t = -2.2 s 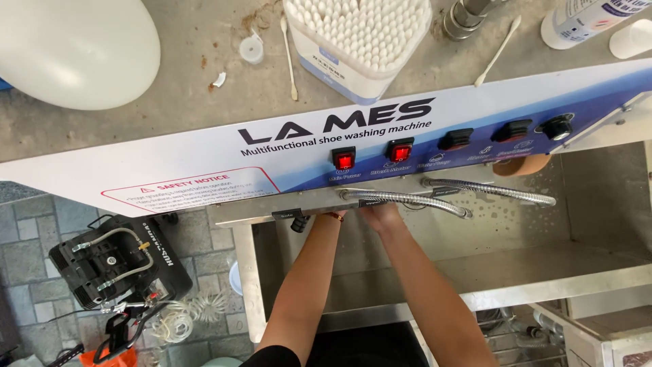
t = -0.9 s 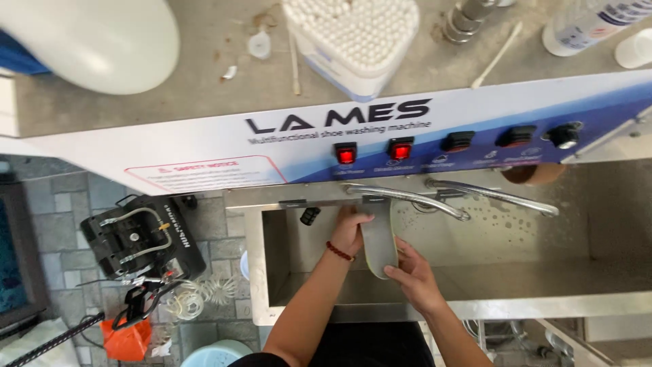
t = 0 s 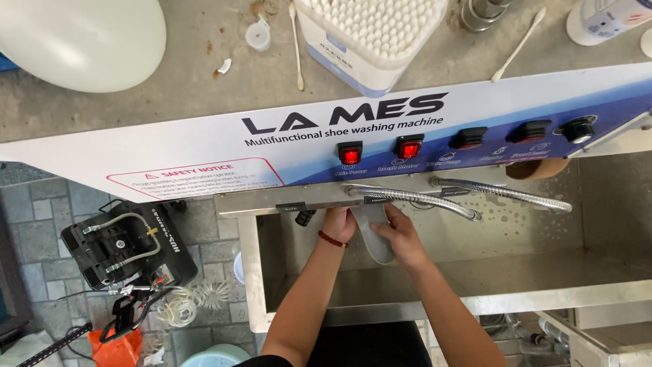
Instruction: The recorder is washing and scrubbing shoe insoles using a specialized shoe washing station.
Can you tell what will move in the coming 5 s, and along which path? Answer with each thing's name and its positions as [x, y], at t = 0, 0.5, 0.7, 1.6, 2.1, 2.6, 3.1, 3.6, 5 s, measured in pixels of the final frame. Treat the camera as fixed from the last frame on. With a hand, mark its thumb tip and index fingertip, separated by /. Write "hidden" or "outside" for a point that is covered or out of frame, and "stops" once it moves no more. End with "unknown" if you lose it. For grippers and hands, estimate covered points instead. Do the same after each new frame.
gray and neon green insole: [373, 222] [371, 239] [372, 243] [379, 235] [381, 233] [375, 227] [368, 222] hidden [364, 217]
left hand: [357, 200]/[353, 186] [359, 225]/[365, 200] [365, 208]/[369, 195] [374, 224]/[378, 209] [371, 207]/[375, 194] [368, 205]/[368, 191] [362, 209]/[363, 197] [333, 176]/[343, 168] [362, 195]/[359, 187]
right hand: [376, 227]/[373, 206] [373, 269]/[372, 243] [375, 274]/[374, 249] [381, 263]/[380, 240] [384, 264]/[381, 243] [376, 254]/[374, 235] [372, 218]/[367, 206] [395, 171]/[367, 170] [377, 255]/[362, 228]

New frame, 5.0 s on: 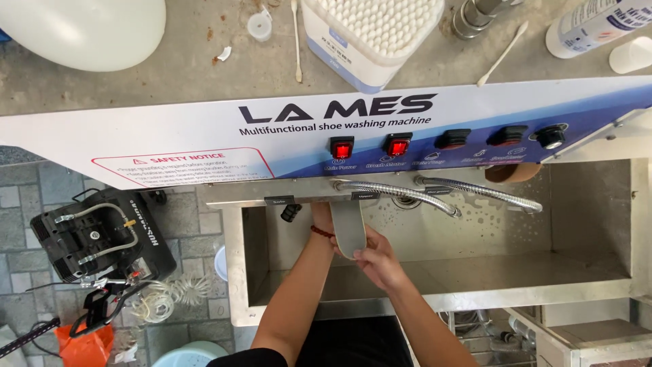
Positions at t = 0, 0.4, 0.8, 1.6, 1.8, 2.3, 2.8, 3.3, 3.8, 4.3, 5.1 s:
gray and neon green insole: [347, 216] [361, 235] [360, 251] [354, 226] [356, 220] [349, 222] [362, 215] [370, 241] [366, 240] [358, 232] [359, 228]
left hand: [346, 195]/[343, 187] [352, 204]/[357, 192] [355, 209]/[352, 191] [348, 210]/[349, 187] [348, 203]/[349, 185] [344, 209]/[346, 190] [353, 208]/[354, 187] [359, 207]/[359, 193] [343, 197]/[351, 188] [351, 202]/[364, 193] [355, 216]/[369, 198]
right hand: [358, 253]/[345, 227] [371, 285]/[358, 252] [371, 301]/[358, 271] [361, 264]/[351, 243] [359, 254]/[350, 236] [356, 251]/[348, 233] [367, 246]/[358, 227] [384, 284]/[379, 257] [379, 285]/[380, 258] [341, 272]/[374, 240] [347, 248]/[371, 222]

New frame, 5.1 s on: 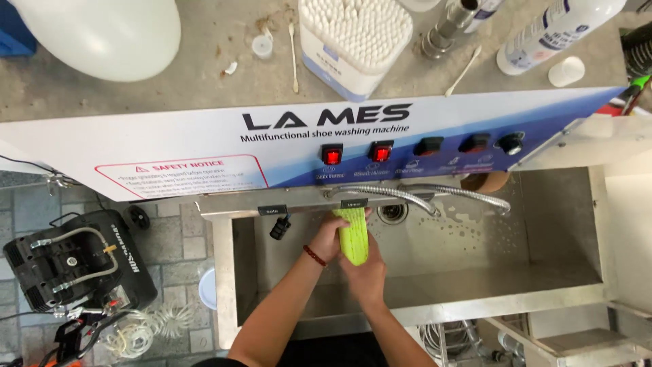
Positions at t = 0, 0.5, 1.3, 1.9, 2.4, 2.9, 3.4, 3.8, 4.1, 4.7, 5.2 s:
gray and neon green insole: [352, 228] [355, 212] [364, 215] [358, 215] [359, 218] [363, 231] [369, 205] [365, 206] [362, 206] [357, 207] [350, 203]
left hand: [348, 218]/[361, 201] [336, 203]/[345, 196] [354, 217]/[355, 196] [343, 191]/[348, 183] [334, 193]/[345, 183] [346, 197]/[353, 194] [340, 179]/[350, 174] [331, 166]/[347, 156] [334, 163]/[349, 155] [341, 180]/[351, 176] [335, 175]/[347, 171]
right hand: [342, 247]/[364, 222] [344, 211]/[356, 202] [352, 234]/[370, 208] [347, 223]/[373, 198] [368, 238]/[360, 220] [376, 264]/[373, 238] [378, 202]/[376, 189] [388, 178]/[375, 178] [381, 179]/[373, 175] [384, 207]/[371, 205] [369, 173]/[353, 172]

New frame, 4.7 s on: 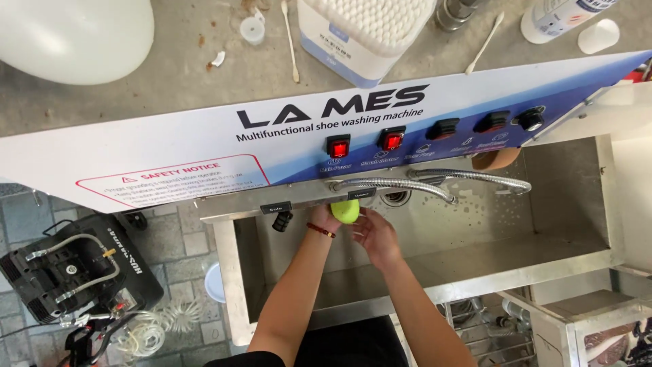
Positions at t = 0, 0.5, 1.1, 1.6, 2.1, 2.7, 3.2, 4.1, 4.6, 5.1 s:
gray and neon green insole: [344, 209] [337, 205] [335, 210] [350, 225] hidden hidden hidden [345, 219] [337, 230] [344, 238]
left hand: [326, 183]/[336, 178] [320, 178]/[331, 173] [326, 186]/[338, 185] [339, 212]/[341, 202] [311, 189]/[321, 180] [325, 184]/[321, 176] [335, 192]/[331, 190] [354, 238]/[346, 211] [344, 231]/[340, 210] [352, 231]/[344, 211]
right hand: [370, 210]/[357, 207] [353, 173]/[338, 174] [406, 202]/[379, 203] [358, 236]/[348, 222] [355, 168]/[341, 168] [351, 168]/[337, 169] [373, 226]/[368, 221] [339, 216]/[340, 203] [338, 215]/[330, 202] [341, 215]/[335, 206]

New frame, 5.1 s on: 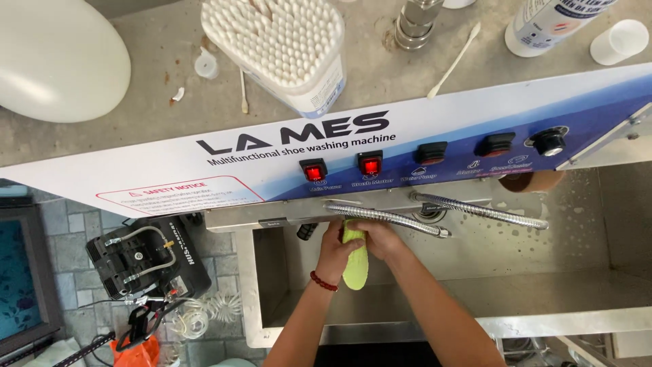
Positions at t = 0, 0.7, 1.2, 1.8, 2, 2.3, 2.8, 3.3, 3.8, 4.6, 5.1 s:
gray and neon green insole: [354, 248] [366, 248] [365, 240] [363, 245] [363, 242] [362, 252] [361, 238] [398, 246] [360, 234] [361, 229] [363, 247]
left hand: [361, 240]/[356, 220] [354, 210]/[359, 198] [345, 195]/[352, 191] [359, 213]/[359, 198] [359, 212]/[360, 199] [355, 214]/[357, 204] [359, 226]/[354, 204] [324, 195]/[341, 187] [328, 188]/[348, 183] [333, 189]/[350, 184] [328, 199]/[346, 191]
right hand: [353, 223]/[349, 213] [357, 238]/[361, 211] [357, 231]/[361, 209] [356, 226]/[355, 217] [356, 227]/[355, 217] [354, 232]/[353, 224] [353, 235]/[362, 221] [351, 222]/[359, 203] [350, 258]/[354, 227] [370, 224]/[361, 212] [368, 264]/[358, 258]

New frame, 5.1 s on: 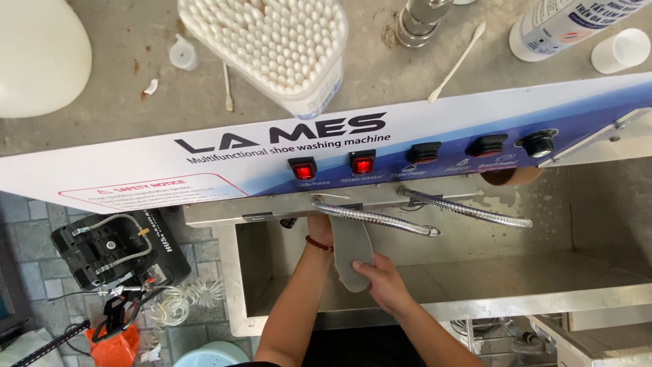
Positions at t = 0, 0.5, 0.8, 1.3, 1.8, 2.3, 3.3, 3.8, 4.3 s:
gray and neon green insole: [350, 243] [352, 228] [335, 218] [327, 227] [328, 242] [339, 267] [355, 302] outside outside
left hand: [314, 193]/[333, 186] [325, 235]/[317, 221] [326, 221]/[331, 215] [328, 248]/[326, 232] [327, 273]/[327, 254] [336, 246]/[339, 218] [347, 253]/[345, 251] unknown
right hand: [356, 261]/[346, 255] [394, 221]/[386, 214] [369, 191]/[343, 184] [362, 199]/[334, 198] [335, 220]/[331, 205] [342, 265]/[342, 224] [358, 338]/[367, 318] outside outside

